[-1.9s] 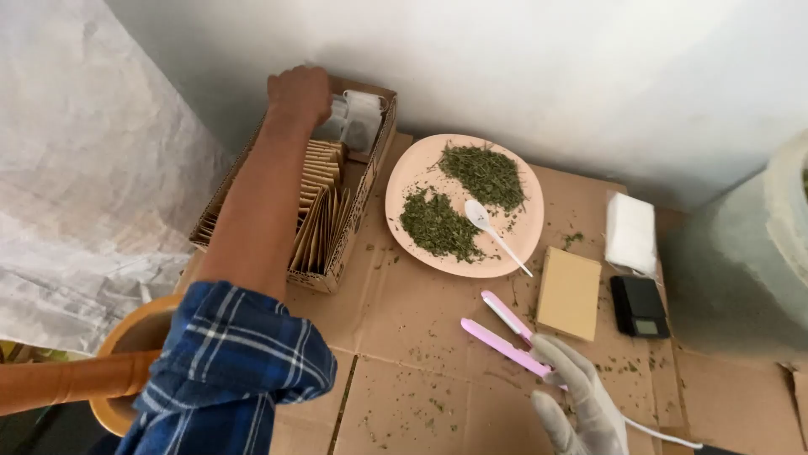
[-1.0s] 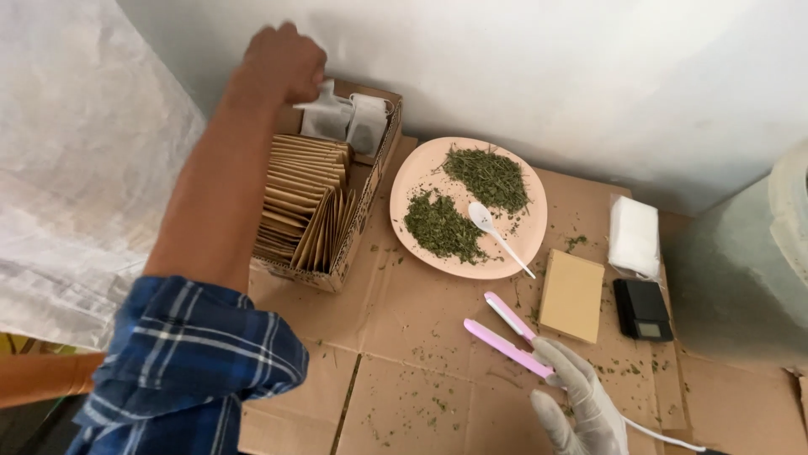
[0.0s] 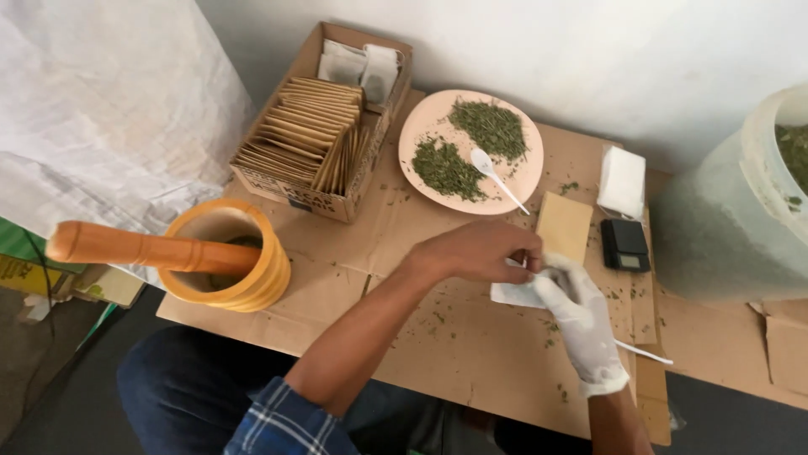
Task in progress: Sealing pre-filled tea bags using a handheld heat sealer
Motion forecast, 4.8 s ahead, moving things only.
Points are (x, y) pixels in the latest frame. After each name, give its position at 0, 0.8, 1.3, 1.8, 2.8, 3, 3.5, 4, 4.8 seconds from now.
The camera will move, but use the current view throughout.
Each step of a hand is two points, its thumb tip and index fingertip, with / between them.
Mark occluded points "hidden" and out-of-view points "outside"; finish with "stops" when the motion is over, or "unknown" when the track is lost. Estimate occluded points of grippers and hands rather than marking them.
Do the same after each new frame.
white filled tea bag: (520, 291) (537, 274) (521, 300) (496, 280) (463, 263) (459, 265) (460, 254) (474, 255) (479, 273)
pink handheld heat sealer: (510, 269) (510, 269) (510, 269) (510, 269) (516, 275) (508, 274) (519, 290) (497, 285) (493, 280)
left hand: (529, 278)/(534, 275) (460, 237)/(464, 231) (500, 296)/(507, 256) (486, 269)/(488, 262) (462, 233)/(474, 233) (454, 235)/(467, 235) (452, 231)/(465, 227) (465, 241)/(480, 243) (472, 244)/(486, 238)
right hand: (541, 279)/(539, 256) (543, 270)/(537, 253) (520, 281)/(502, 275) (525, 268)/(508, 259) (502, 299)/(530, 259) (504, 291)/(522, 256) (511, 307)/(523, 254) (495, 300)/(507, 272) (486, 295)/(501, 267)

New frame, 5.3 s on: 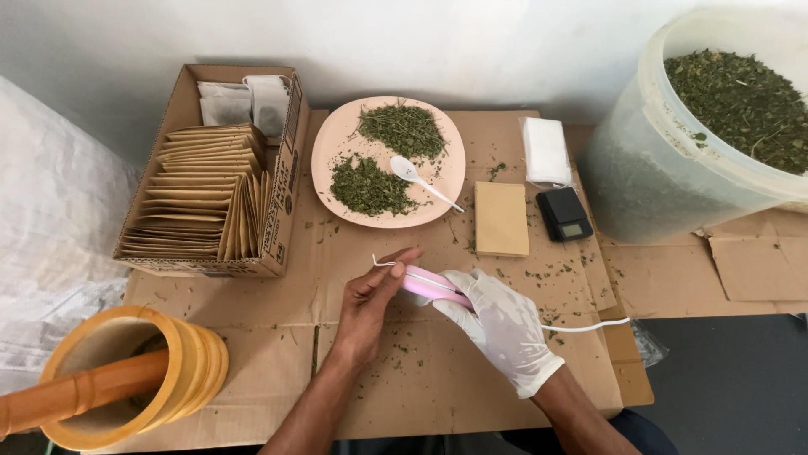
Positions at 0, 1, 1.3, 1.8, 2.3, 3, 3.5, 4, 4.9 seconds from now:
left hand: (402, 265)/(416, 252) (425, 286)/(427, 282) (428, 288)/(427, 287) (423, 294)/(402, 242) (425, 299)/(391, 232) stops
right hand: (439, 304)/(447, 276) (448, 295)/(452, 274) (445, 295)/(447, 276) (448, 292)/(445, 276) (449, 288)/(448, 276) (449, 290)/(446, 278) (447, 292)/(444, 284) (451, 293)/(447, 291) (443, 290)/(444, 278)

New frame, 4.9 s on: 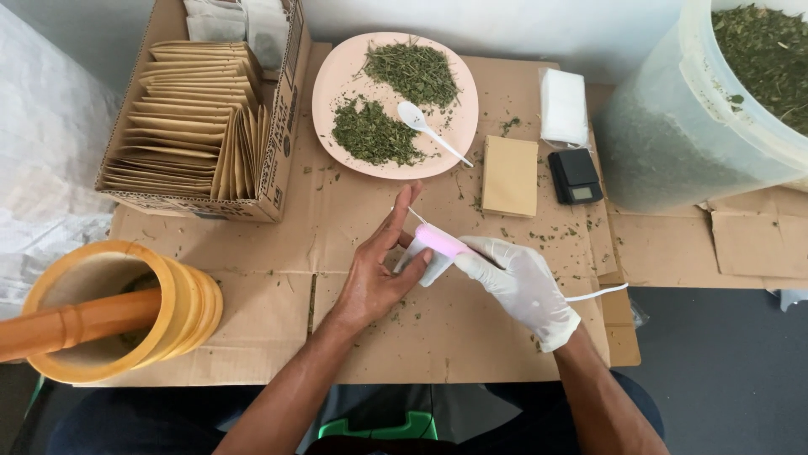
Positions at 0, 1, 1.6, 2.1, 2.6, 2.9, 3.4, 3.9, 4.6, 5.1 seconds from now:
left hand: (429, 255)/(405, 187) (430, 254)/(398, 182) stops

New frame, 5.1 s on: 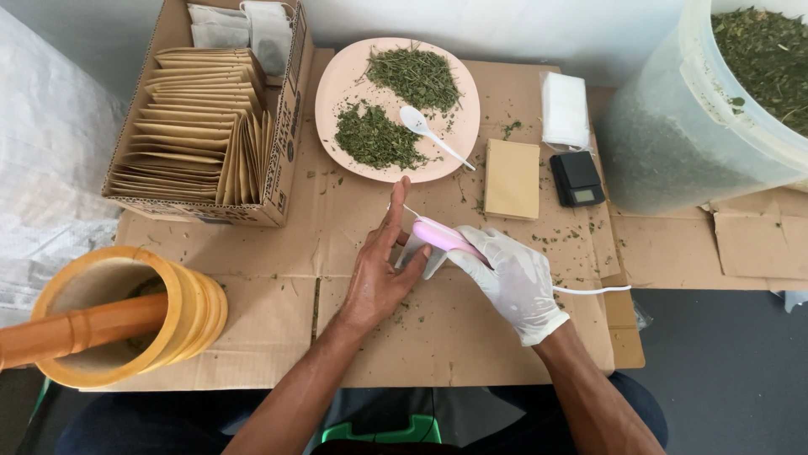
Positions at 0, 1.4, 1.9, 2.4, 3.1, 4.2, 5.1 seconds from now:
white filled tea bag: (423, 255) (395, 224) (396, 224) (398, 225) (398, 226) (407, 234) (421, 253)
pink handheld heat sealer: (447, 239) (484, 247) (484, 254) (489, 256) (460, 219) stops
kraft paper sachet: (513, 178) (513, 178) (513, 178) (513, 178) (515, 179) (485, 177) (422, 252)
left hand: (428, 252)/(396, 183) (388, 227)/(342, 166) (387, 227)/(343, 166) (389, 227)/(344, 166) (390, 228)/(344, 167) (398, 238)/(353, 171) (414, 256)/(388, 181)
right hand: (453, 256)/(462, 230) (472, 266)/(488, 229) (473, 274)/(490, 232) (475, 261)/(492, 228) (516, 223)/(515, 191) (520, 172)/(524, 160) (453, 211)/(442, 191)

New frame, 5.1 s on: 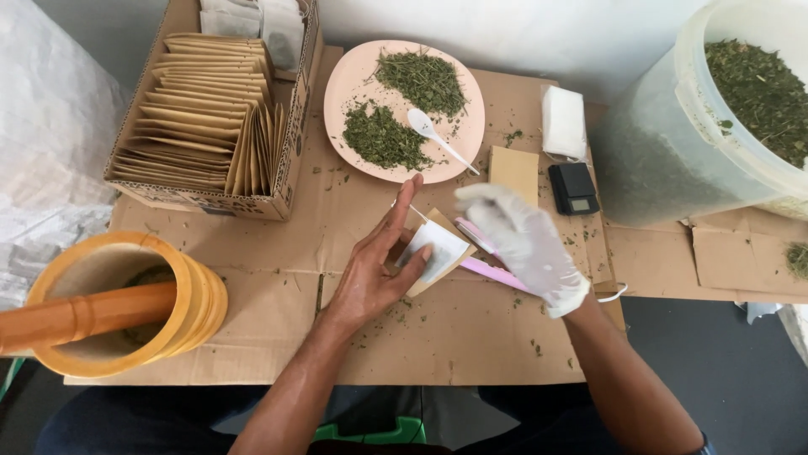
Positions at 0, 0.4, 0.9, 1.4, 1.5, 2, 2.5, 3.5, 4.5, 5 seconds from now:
white filled tea bag: (434, 252) (434, 248) (534, 196) (451, 235) (446, 233) (439, 257) (456, 273) hidden hidden hidden
kraft paper sachet: (438, 250) (431, 271) (421, 243) (415, 250) (414, 253) (418, 247) (435, 246) (443, 261) (447, 274) (447, 270)
left hand: (426, 255)/(405, 179) (429, 257)/(412, 184) (403, 243)/(355, 168) (388, 238)/(357, 179) (391, 239)/(373, 188) (396, 237)/(396, 201) (445, 274)/(458, 236) (448, 287)/(463, 249) (437, 297)/(468, 232) (437, 292)/(464, 234)
right hand: (466, 212)/(454, 192) (439, 249)/(438, 229) (556, 187)/(550, 161) (455, 247)/(451, 237) (442, 253)/(440, 243) (439, 252)/(435, 241) (442, 245)/(445, 246) (454, 261)/(449, 241) (456, 274)/(452, 261) (459, 275)/(458, 251)

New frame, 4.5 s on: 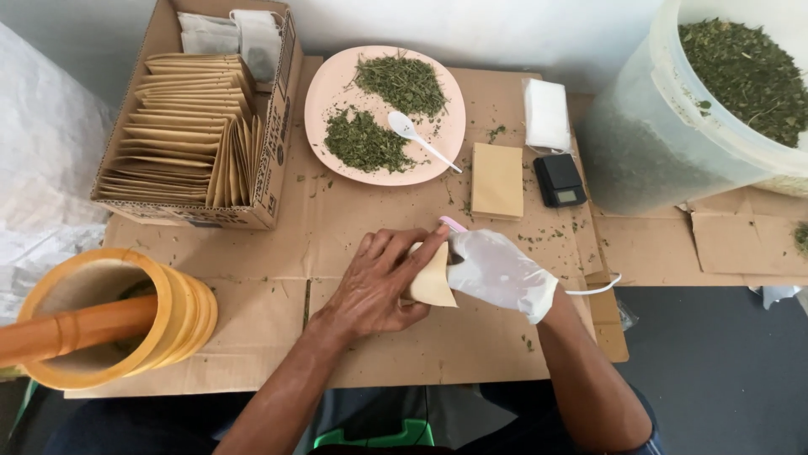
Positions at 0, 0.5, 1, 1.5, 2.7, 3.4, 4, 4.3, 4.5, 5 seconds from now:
white filled tea bag: hidden hidden hidden (453, 280) hidden (435, 232) (443, 232) (476, 222) (474, 226) (455, 233)
kraft paper sachet: (429, 276) (430, 272) (433, 264) (432, 241) (437, 264) (431, 276) (423, 264) (415, 256) stops
left hand: (423, 299)/(446, 233) (424, 294)/(444, 235) (428, 292)/(431, 225) (384, 238)/(380, 207) (444, 298)/(447, 223) (440, 303)/(438, 241) (431, 287)/(420, 230) (426, 280)/(409, 225) stops
right hand: (442, 276)/(438, 262) (445, 277)/(445, 252) (447, 265)/(429, 249) (452, 256)/(434, 242) (440, 263)/(431, 239) (454, 262)/(434, 234) (438, 262)/(431, 238) (485, 233)/(482, 213) (494, 238)/(493, 219) (469, 250)/(466, 237)

